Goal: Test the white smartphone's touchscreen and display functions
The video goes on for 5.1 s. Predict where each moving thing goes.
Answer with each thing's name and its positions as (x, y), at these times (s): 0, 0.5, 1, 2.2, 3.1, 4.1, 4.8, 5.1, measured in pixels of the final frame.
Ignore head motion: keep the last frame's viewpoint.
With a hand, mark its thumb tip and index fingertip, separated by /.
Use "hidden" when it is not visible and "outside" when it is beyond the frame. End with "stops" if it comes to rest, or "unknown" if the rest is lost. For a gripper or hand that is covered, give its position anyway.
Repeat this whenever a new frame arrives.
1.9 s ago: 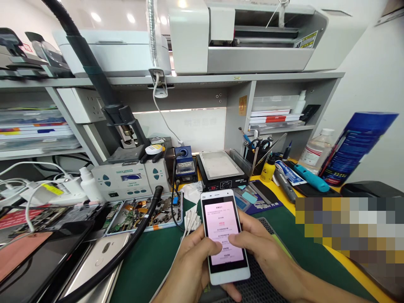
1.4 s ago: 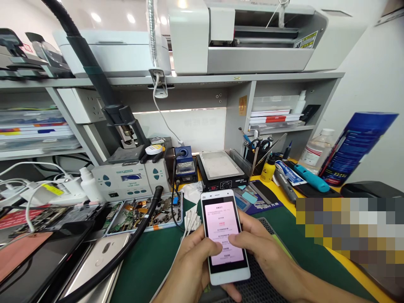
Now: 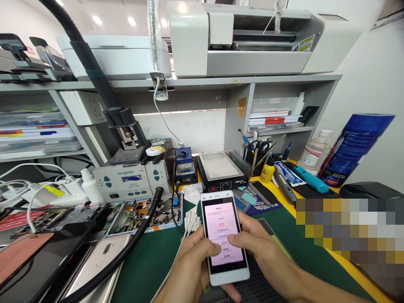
left hand: (223, 242)/(227, 216) (218, 246)/(228, 217) (214, 244)/(226, 218) stops
right hand: (229, 235)/(213, 219) (230, 239)/(214, 223) (231, 241)/(216, 226) (237, 243)/(217, 225) (239, 244)/(219, 228) (232, 234)/(214, 219) (233, 230)/(213, 216) (232, 230)/(214, 217)

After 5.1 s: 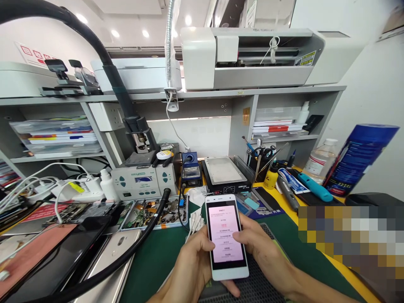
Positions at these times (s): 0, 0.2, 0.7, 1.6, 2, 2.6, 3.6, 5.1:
left hand: (216, 241)/(227, 215) (216, 242)/(227, 214) (216, 240)/(227, 214) (214, 238)/(228, 217) (215, 237)/(229, 221) (213, 235)/(230, 227) (215, 238)/(230, 227) (215, 241)/(233, 230)
right hand: (233, 230)/(217, 218) (233, 230)/(217, 217) (235, 215)/(218, 218) (235, 215)/(219, 217) (234, 215)/(222, 228) (235, 216)/(220, 225) (233, 215)/(219, 220) (230, 229)/(216, 221)

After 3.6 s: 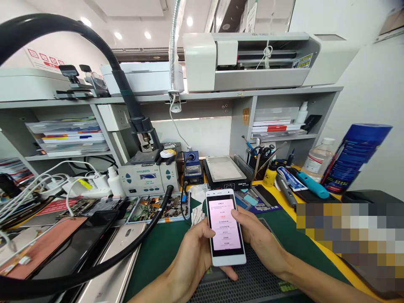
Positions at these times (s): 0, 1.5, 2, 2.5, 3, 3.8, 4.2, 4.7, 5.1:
left hand: (215, 229)/(229, 219) (215, 231)/(232, 221) (214, 230)/(231, 222) (214, 229)/(230, 220) (211, 220)/(229, 220) (205, 216)/(226, 217) (206, 215)/(228, 216) (208, 220)/(229, 220) (208, 218)/(226, 220)
right hand: (232, 207)/(219, 212) (229, 220)/(216, 214) (231, 226)/(216, 216) (227, 219)/(216, 215) (232, 207)/(217, 210) (232, 245)/(212, 212) (230, 242)/(214, 215) (228, 247)/(213, 207) (230, 232)/(214, 211)

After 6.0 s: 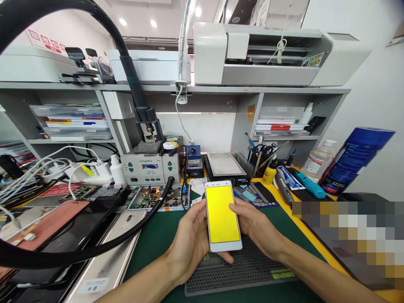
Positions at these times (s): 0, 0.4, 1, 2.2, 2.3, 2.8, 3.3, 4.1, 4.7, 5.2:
left hand: (206, 199)/(227, 198) (205, 199)/(230, 204) (205, 200)/(230, 204) (207, 199)/(230, 202) (207, 200)/(230, 202) (208, 199)/(233, 205) (209, 199)/(234, 203) (206, 196)/(226, 199) (209, 199)/(232, 200) (210, 201)/(235, 205)
right hand: (230, 202)/(215, 194) (229, 202)/(215, 194) (222, 209)/(214, 204) (229, 200)/(215, 200) (229, 200)/(215, 198) (221, 213)/(215, 207) (230, 204)/(216, 203) (227, 206)/(214, 203) (231, 202)/(215, 200) (221, 216)/(215, 209)

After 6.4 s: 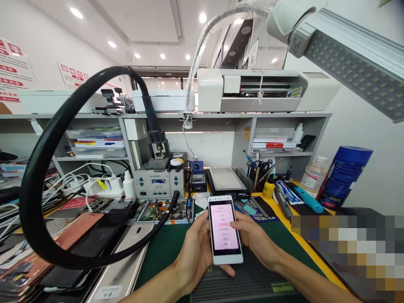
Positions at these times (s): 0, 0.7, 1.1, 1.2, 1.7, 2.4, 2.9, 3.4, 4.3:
right hand: (230, 221)/(217, 212) (234, 229)/(216, 213) (235, 228)/(218, 212) (235, 227)/(218, 211) (236, 223)/(220, 217) (234, 226)/(220, 217) stops

